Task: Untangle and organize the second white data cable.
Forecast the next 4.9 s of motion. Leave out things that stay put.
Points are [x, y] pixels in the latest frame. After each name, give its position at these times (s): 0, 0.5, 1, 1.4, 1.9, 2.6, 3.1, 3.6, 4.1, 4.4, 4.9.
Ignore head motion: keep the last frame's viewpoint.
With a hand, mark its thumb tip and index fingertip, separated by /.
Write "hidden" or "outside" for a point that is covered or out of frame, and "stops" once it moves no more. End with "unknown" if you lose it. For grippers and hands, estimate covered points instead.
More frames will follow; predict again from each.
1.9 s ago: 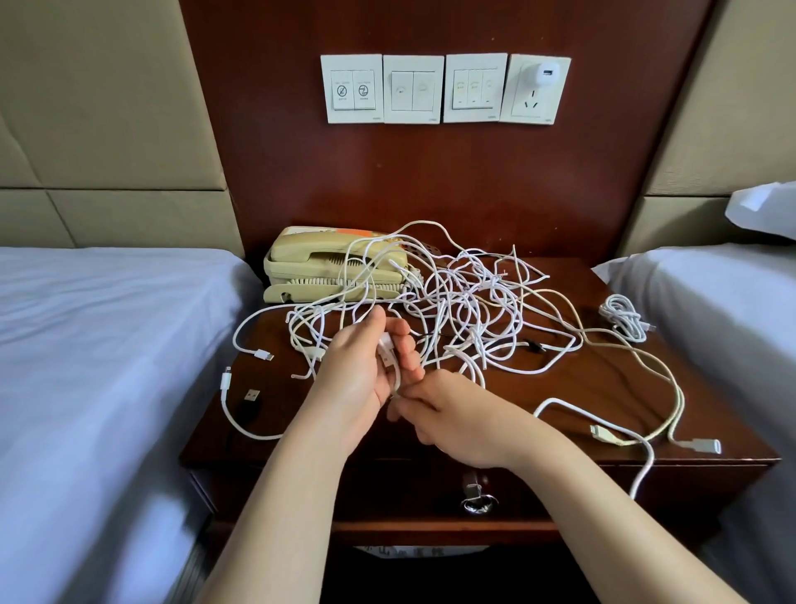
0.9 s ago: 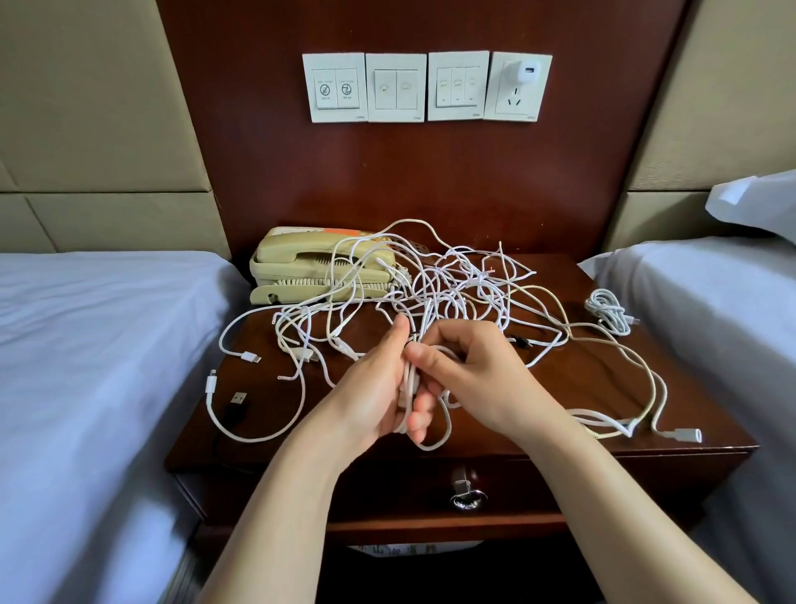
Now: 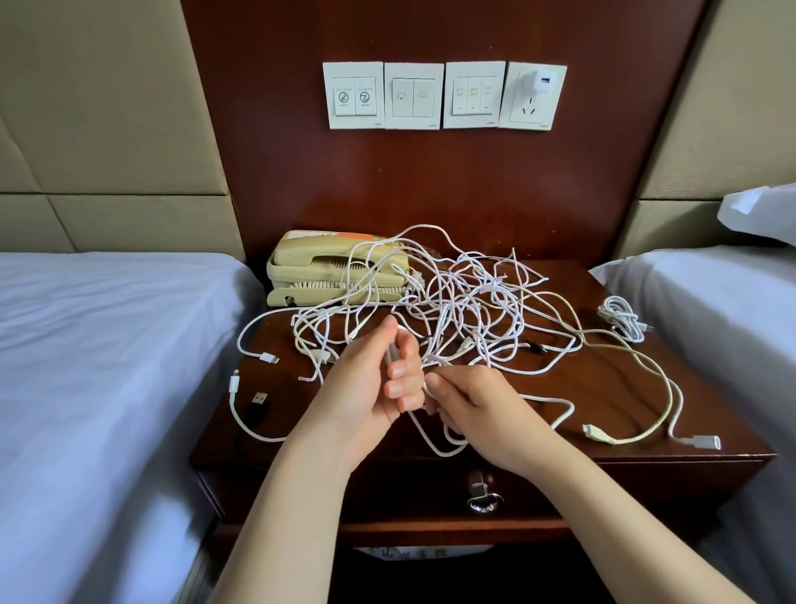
white data cable: [408, 367] [379, 384] [426, 377] [436, 387] [437, 339] [411, 326] [450, 336] [457, 323] [456, 320] [434, 318] [435, 317]
left hand: [399, 313]/[408, 354] [350, 309]/[392, 330] [414, 318]/[442, 370] [442, 323]/[461, 398] [418, 328]/[402, 374] [355, 310]/[355, 345] [409, 321]/[410, 363] [398, 317]/[402, 355] [388, 308]/[399, 347] [364, 311]/[373, 345] [376, 317]/[382, 359]
right hand: [425, 373]/[434, 414] [394, 423]/[418, 441] [431, 356]/[433, 385] [430, 354]/[465, 374] [504, 318]/[547, 356] [537, 359]/[553, 376] [508, 342]/[514, 376] [554, 305]/[596, 354] [565, 338]/[549, 340] [569, 336]/[559, 339] [562, 341]/[539, 343]

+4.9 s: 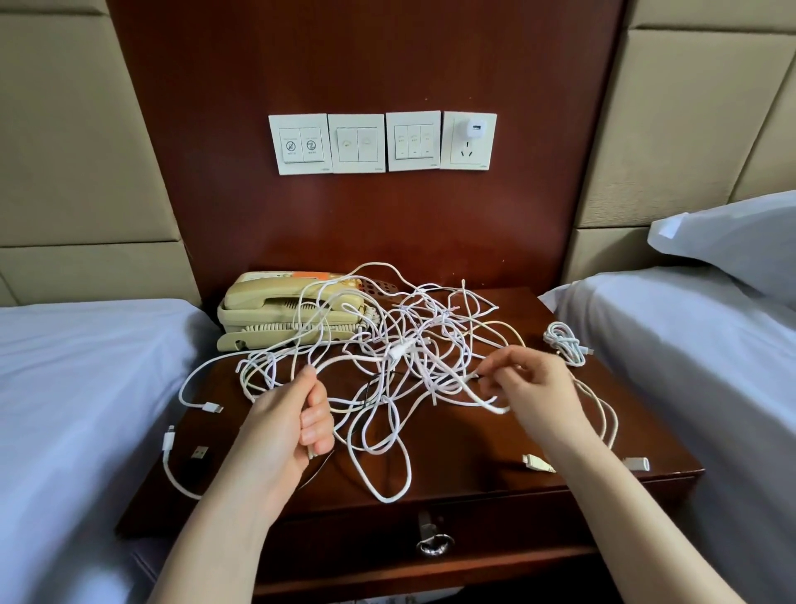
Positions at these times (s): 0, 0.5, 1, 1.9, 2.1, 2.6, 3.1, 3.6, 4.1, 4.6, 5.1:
white data cable: [371, 359] [403, 398] [413, 392] [393, 421] [401, 426] [378, 420] [375, 415] [394, 422] [399, 429] [388, 436] [366, 424]
left hand: [314, 361]/[314, 406] [365, 379]/[351, 427] [343, 368]/[333, 415] [393, 385]/[399, 450] [410, 388]/[412, 455] [384, 370]/[407, 421] [364, 358]/[369, 395] [388, 378]/[386, 413] [411, 384]/[415, 436] [387, 374]/[411, 401] [348, 355]/[393, 397]
right hand: [502, 372]/[477, 377] [404, 414]/[398, 408] [445, 370]/[444, 416] [430, 391]/[433, 422] [427, 377]/[430, 418] [391, 406]/[391, 453] [387, 454]/[389, 483] [407, 394]/[397, 409] [415, 386]/[419, 425] [398, 435]/[413, 455] [384, 456]/[405, 471]

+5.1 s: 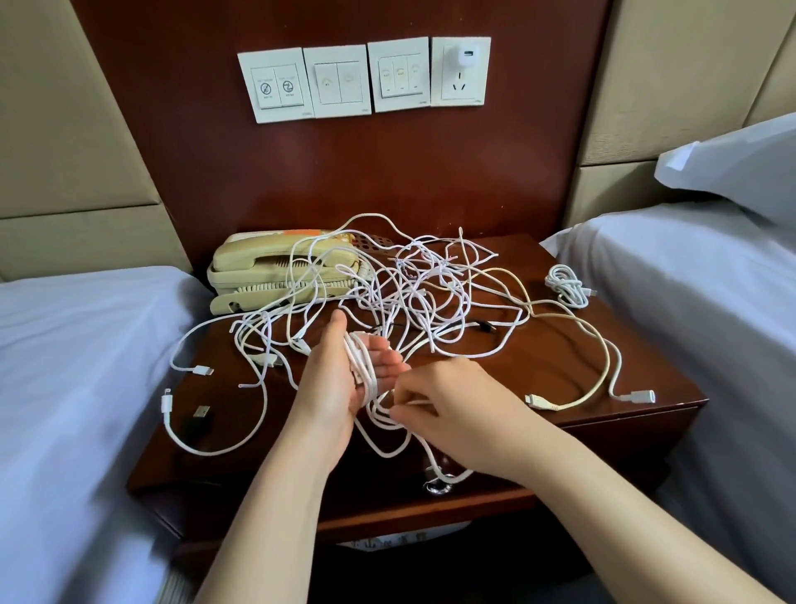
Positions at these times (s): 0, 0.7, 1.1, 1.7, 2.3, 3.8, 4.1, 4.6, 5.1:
white data cable: [364, 374] [405, 389] [403, 390] [385, 345] [383, 348] [392, 372] [387, 378] [422, 412] [422, 422]
left hand: [341, 306]/[391, 345] [388, 305]/[442, 391] [425, 337]/[425, 391] [373, 327]/[367, 367] [357, 328]/[356, 361] [376, 313]/[413, 341] [359, 311]/[418, 356] [428, 315]/[486, 409] [420, 347]/[440, 392]
right hand: [385, 402]/[407, 415] [406, 334]/[414, 365] [403, 327]/[417, 360] [453, 304]/[467, 330] [446, 411]/[453, 411] [401, 413]/[400, 454] [395, 437]/[401, 479] [412, 381]/[446, 378] [402, 368]/[420, 392]

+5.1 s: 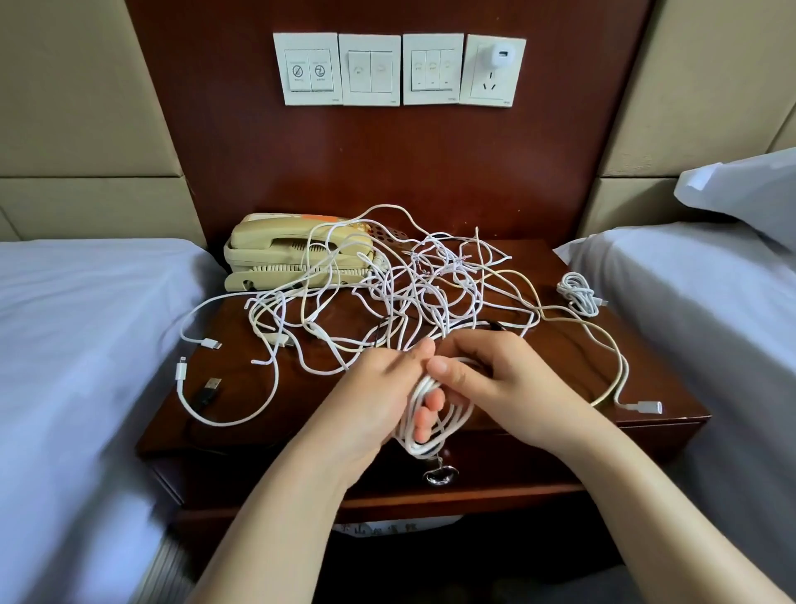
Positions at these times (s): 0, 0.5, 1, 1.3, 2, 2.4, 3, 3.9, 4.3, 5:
white data cable: [433, 411] [425, 392] [436, 362] [426, 356] [379, 339] [396, 352] [435, 369] [424, 349] [439, 346] [422, 339]
left hand: [436, 338]/[453, 383] [384, 323]/[406, 357] [412, 310]/[451, 349] [401, 300]/[397, 368] [330, 287]/[362, 339] [367, 300]/[363, 353] [404, 313]/[414, 380] [405, 319]/[404, 363] [432, 344]/[430, 363] [416, 355]/[442, 341]
right hand: [419, 356]/[433, 382] [398, 363]/[415, 388] [444, 310]/[448, 359] [444, 307]/[450, 362] [384, 388]/[397, 424] [391, 368]/[408, 393] [425, 336]/[436, 379] [438, 338]/[441, 345] [444, 335]/[456, 353] [425, 349]/[444, 363]

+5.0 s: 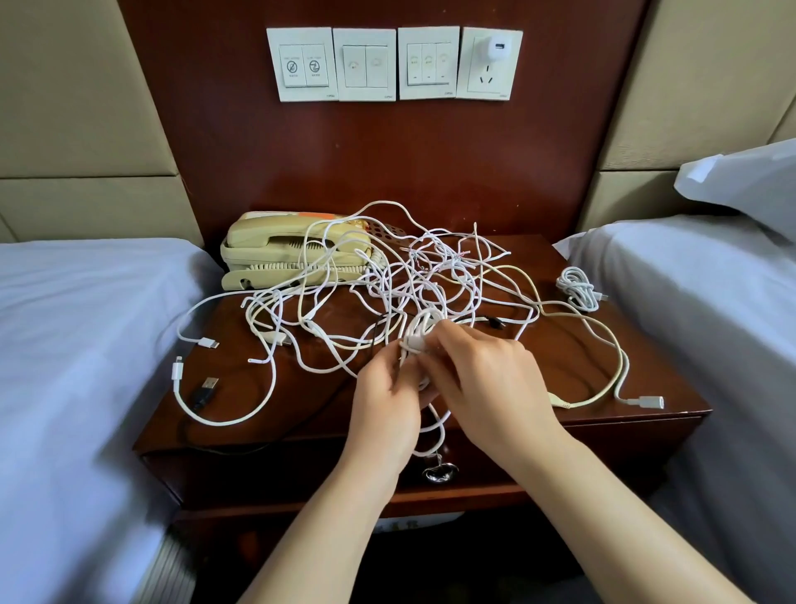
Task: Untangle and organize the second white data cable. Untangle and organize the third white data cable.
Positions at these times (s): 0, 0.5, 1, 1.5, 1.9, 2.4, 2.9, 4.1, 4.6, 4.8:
white data cable: [419, 336] [425, 342] [418, 355] [419, 340] [421, 338] [467, 291] [599, 266] [571, 277] [535, 273] [528, 278]
tangle of white cables: [420, 278] [420, 278] [420, 278] [420, 278] [420, 278] [420, 278] [420, 278] [422, 289] [404, 290] [403, 291]
left hand: [414, 352]/[440, 338] [423, 350]/[446, 355] [406, 357]/[439, 344] [404, 342]/[436, 328] [409, 341]/[444, 327] [462, 317]/[481, 278] [589, 306]/[592, 253] [529, 317]/[520, 311] [488, 306]/[502, 285] [489, 302]/[496, 281]
right hand: [423, 346]/[442, 359] [436, 345]/[453, 363] [428, 341]/[434, 357] [433, 333]/[431, 332] [435, 332]/[427, 331] [483, 300]/[484, 282] [592, 260]/[618, 248] [564, 285]/[570, 268] [530, 278]/[540, 265] [520, 282]/[534, 264]

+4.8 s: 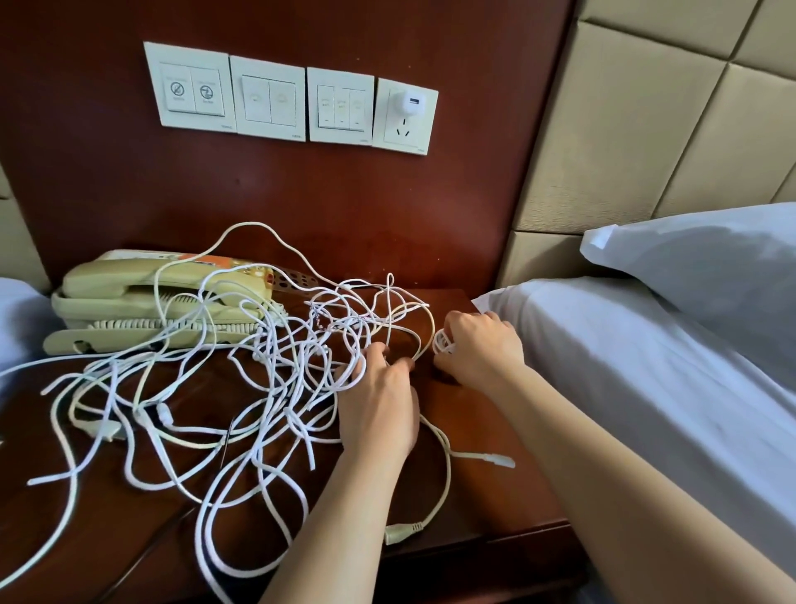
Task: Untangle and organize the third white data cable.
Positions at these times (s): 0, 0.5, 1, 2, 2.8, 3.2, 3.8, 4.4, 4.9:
white data cable: [444, 341] [461, 344] [462, 344] [464, 355] stops
tangle of white cables: [298, 359] [299, 356] [301, 355] [324, 348] [324, 348] [327, 340] [324, 338] [329, 336] [326, 344]
left hand: [400, 372]/[408, 346] [401, 368]/[406, 350] [402, 367]/[407, 355] [272, 362]/[287, 338] [86, 441]/[46, 390] [120, 440]/[117, 395] [215, 430]/[246, 379] [174, 411]/[160, 374] [192, 403]/[192, 396]
right hand: [435, 347]/[450, 327] [449, 351]/[456, 334] [455, 346]/[465, 321] [381, 433]/[365, 411] [178, 459]/[182, 423] [236, 387]/[230, 402] [284, 399]/[257, 393] [257, 408]/[264, 399] [264, 410]/[264, 380]

